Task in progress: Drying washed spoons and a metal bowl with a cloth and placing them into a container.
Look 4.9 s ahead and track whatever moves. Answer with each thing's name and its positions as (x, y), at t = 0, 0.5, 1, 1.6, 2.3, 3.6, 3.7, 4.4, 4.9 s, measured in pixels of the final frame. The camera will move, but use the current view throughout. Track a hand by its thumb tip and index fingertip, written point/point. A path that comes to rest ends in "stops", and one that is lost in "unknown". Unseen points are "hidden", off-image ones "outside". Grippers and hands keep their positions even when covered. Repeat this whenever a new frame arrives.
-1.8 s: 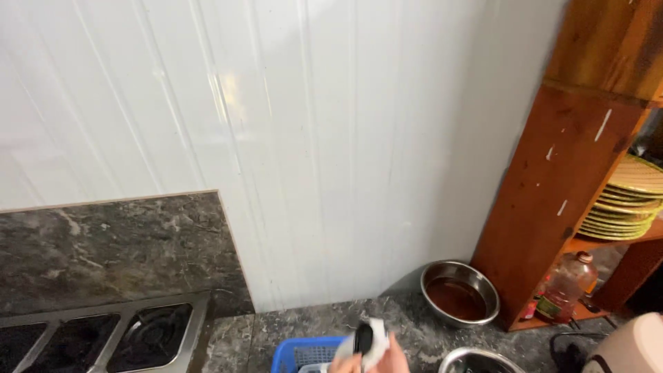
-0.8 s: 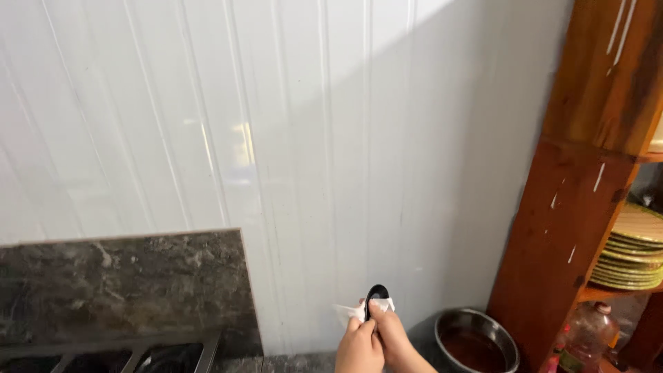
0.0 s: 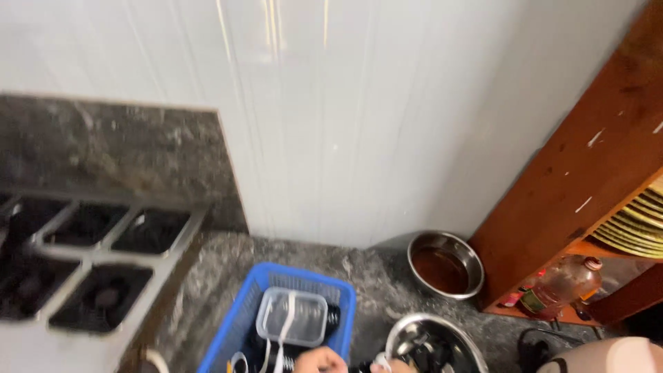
white wiping cloth: (381, 307) (400, 364) outside (356, 368) (405, 322) outside (402, 339) outside outside
black plastic spoon: (376, 310) outside (367, 363) (331, 356) (392, 335) outside (384, 369) outside (394, 353)
left hand: (340, 367)/(340, 367) (356, 347)/(361, 364) (356, 340)/(359, 351) (336, 341)/(348, 358) (376, 367)/(380, 354) outside outside (386, 363)/(384, 352) (367, 332)/(367, 334)

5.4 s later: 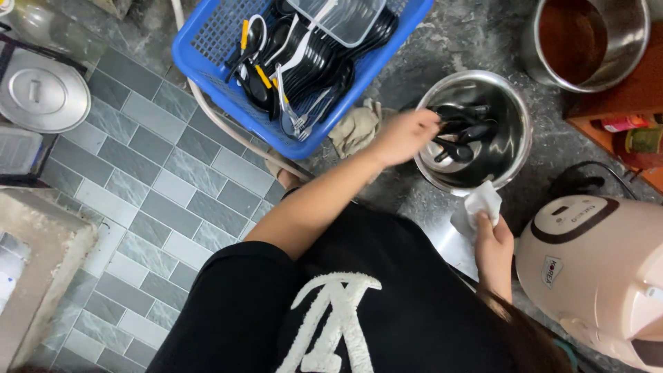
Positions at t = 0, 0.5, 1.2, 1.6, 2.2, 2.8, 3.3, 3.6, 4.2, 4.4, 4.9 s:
white wiping cloth: (481, 204) (473, 192) (462, 166) (466, 143) (444, 173) (417, 189) (447, 134) (425, 140) (425, 193) (473, 220) (497, 214)
black plastic spoon: (338, 88) (337, 79) (353, 75) (436, 157) (467, 156) (414, 177) (458, 118) (456, 121) (387, 128) (362, 82) (489, 99)
left hand: (430, 125)/(431, 115) (335, 83)/(332, 81) (357, 104)/(354, 101) (420, 178)/(421, 147) (425, 185)/(441, 157) (411, 189)/(409, 182) (418, 165)/(401, 173) (400, 152)/(390, 149) (343, 92)/(353, 92) (334, 61)/(334, 58) (334, 64)/(336, 58)
right hand: (487, 215)/(482, 209) (475, 206)/(473, 205) (486, 180)/(467, 153) (473, 153)/(453, 134) (441, 166)/(437, 162) (421, 192)/(420, 180) (453, 122)/(437, 115) (436, 132)/(418, 142) (429, 194)/(426, 193) (475, 215)/(465, 215) (536, 220)/(503, 196)

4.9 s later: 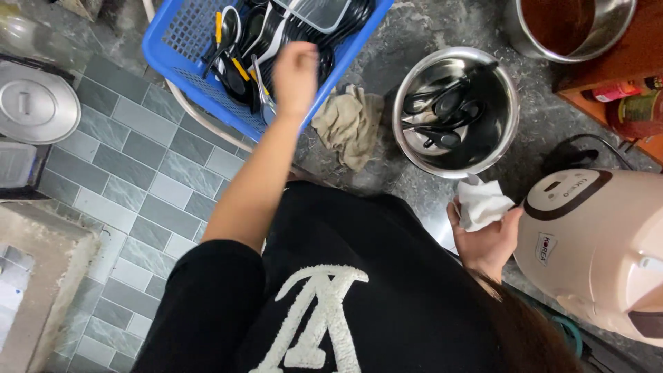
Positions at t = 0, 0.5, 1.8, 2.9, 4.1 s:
white wiping cloth: (482, 203) (498, 194) (489, 113) (407, 167) (419, 108)
black plastic spoon: hidden hidden (383, 79) (459, 138) (408, 143)
left hand: (312, 57)/(314, 51) (281, 86)/(284, 82) (371, 124)/(367, 124) (409, 149)/(405, 138) (390, 155)/(398, 148)
right hand: (520, 207)/(487, 184) (534, 200)/(499, 177) (476, 120)/(497, 108) (405, 180)/(403, 162) (448, 145)/(448, 136)

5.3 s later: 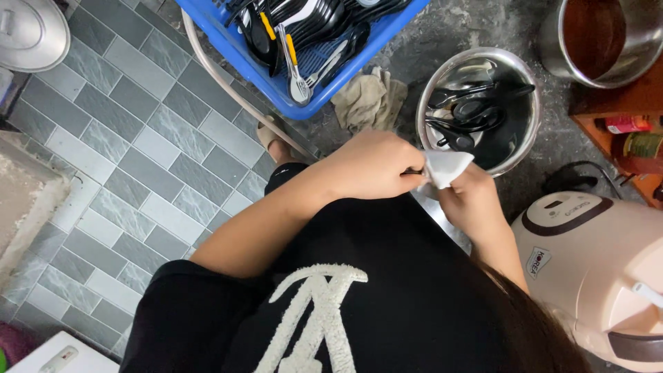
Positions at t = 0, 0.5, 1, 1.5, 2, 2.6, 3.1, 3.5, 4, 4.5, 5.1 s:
white wiping cloth: (442, 169) (447, 153) (458, 143) (455, 155) (470, 163) (558, 232) (407, 132) (258, 80) (207, 19) (232, 11) (254, 30)
black plastic spoon: (418, 170) (436, 122) (478, 134) (477, 153) (448, 186) (487, 132) hidden hidden hidden hidden hidden
black plastic spoon: hidden hidden hidden hidden hidden hidden (360, 59) (360, 59) (375, 65) (312, 42) (273, 45)
left hand: (421, 184)/(406, 179) (417, 120)/(429, 118) (434, 166)/(431, 148) (442, 180)/(434, 180) (427, 188)/(416, 193) (482, 173)/(483, 138) (407, 134)/(427, 137) (290, 99)/(304, 78) (246, 49)/(253, 14) outside (258, 13)/(265, 13)
right hand: (432, 179)/(429, 168) (463, 143)/(448, 144) (459, 147)/(459, 133) (475, 158)/(470, 148) (519, 169)/(497, 151) (576, 258)/(585, 231) (377, 181)/(383, 131) (318, 75)/(322, 59) (341, 108)/(350, 102) (296, 86)/(302, 83) (266, 84)/(273, 73)

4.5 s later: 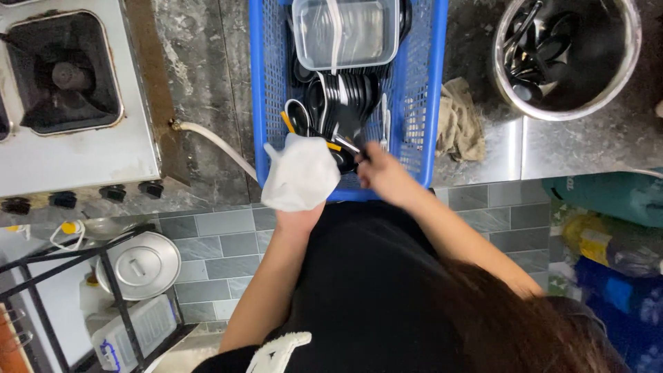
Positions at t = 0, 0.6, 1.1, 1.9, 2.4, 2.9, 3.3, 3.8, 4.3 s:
white wiping cloth: (300, 173) (309, 162) (355, 198) (376, 207) (348, 141) (339, 156) (440, 165) (497, 71) (540, 68)
black plastic spoon: (349, 130) (339, 166) (368, 216) (392, 204) (373, 173) (373, 178) (445, 194) (554, 128) (581, 112)
left hand: (294, 162)/(309, 143) (303, 150)/(306, 145) (353, 186)/(359, 168) (377, 190)/(353, 202) (334, 126)/(347, 125) (325, 146)/(343, 143) (447, 171)/(430, 182) (517, 77)/(506, 89) (549, 75)/(553, 87)
right hand: (361, 167)/(363, 160) (352, 192)/(348, 179) (384, 227)/(372, 212) (402, 214)/(391, 201) (380, 190)/(377, 174) (402, 202)/(396, 188) (443, 208)/(440, 200) (568, 137)/(559, 127) (594, 108)/(580, 102)

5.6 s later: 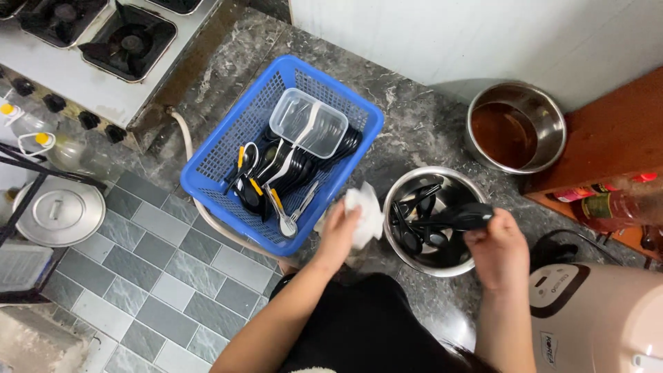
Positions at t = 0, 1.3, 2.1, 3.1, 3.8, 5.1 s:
white wiping cloth: (363, 212) (269, 270) (264, 213) (282, 179) (300, 180) (284, 185)
black plastic spoon: hidden hidden (325, 185) (330, 193) (304, 196) (294, 210)
left hand: (361, 213)/(363, 198) (255, 268)/(269, 275) (265, 213)/(265, 217) (274, 176)/(285, 177) (295, 186)/(296, 179) (278, 194)/(283, 185)
right hand: (500, 211)/(489, 212) (372, 263)/(364, 246) (297, 196)/(322, 184) (310, 210)/(319, 196) (295, 217)/(296, 202) (300, 222)/(301, 214)

